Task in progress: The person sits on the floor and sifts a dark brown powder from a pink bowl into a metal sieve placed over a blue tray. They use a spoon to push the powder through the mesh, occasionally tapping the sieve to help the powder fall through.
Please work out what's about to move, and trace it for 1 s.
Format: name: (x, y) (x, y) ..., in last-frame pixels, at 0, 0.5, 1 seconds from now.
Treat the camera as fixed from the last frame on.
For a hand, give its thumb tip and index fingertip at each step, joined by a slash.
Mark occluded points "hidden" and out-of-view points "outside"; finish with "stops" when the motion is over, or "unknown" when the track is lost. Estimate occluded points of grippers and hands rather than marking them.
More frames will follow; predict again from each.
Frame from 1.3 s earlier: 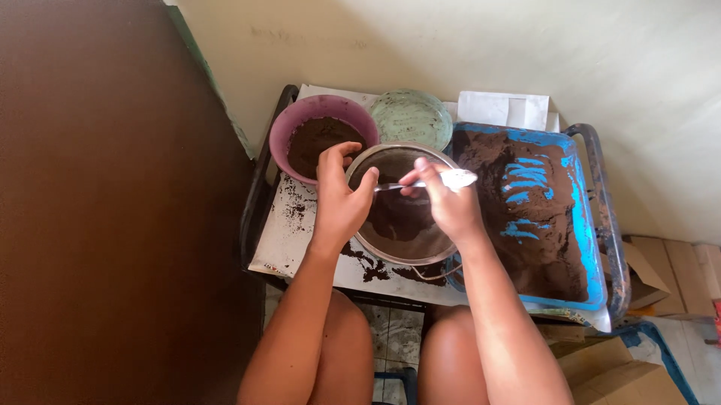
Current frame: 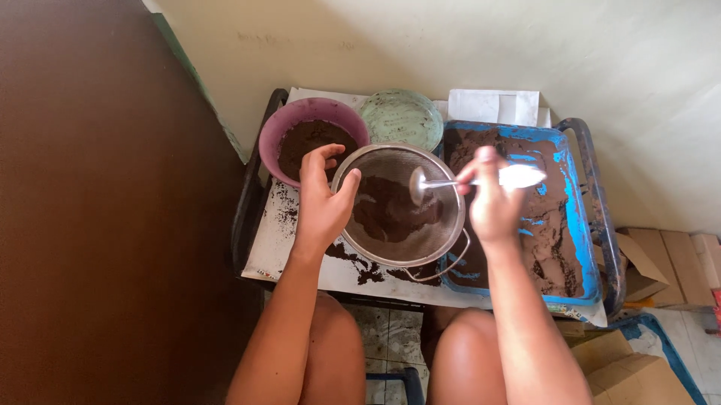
metal spoon: (473, 181) (463, 183) (457, 189)
left hand: (356, 173)/(342, 149) (372, 197)/(341, 166) (369, 196)/(341, 165)
right hand: (487, 149)/(461, 181) (466, 157)/(452, 181) (445, 168)/(435, 194)

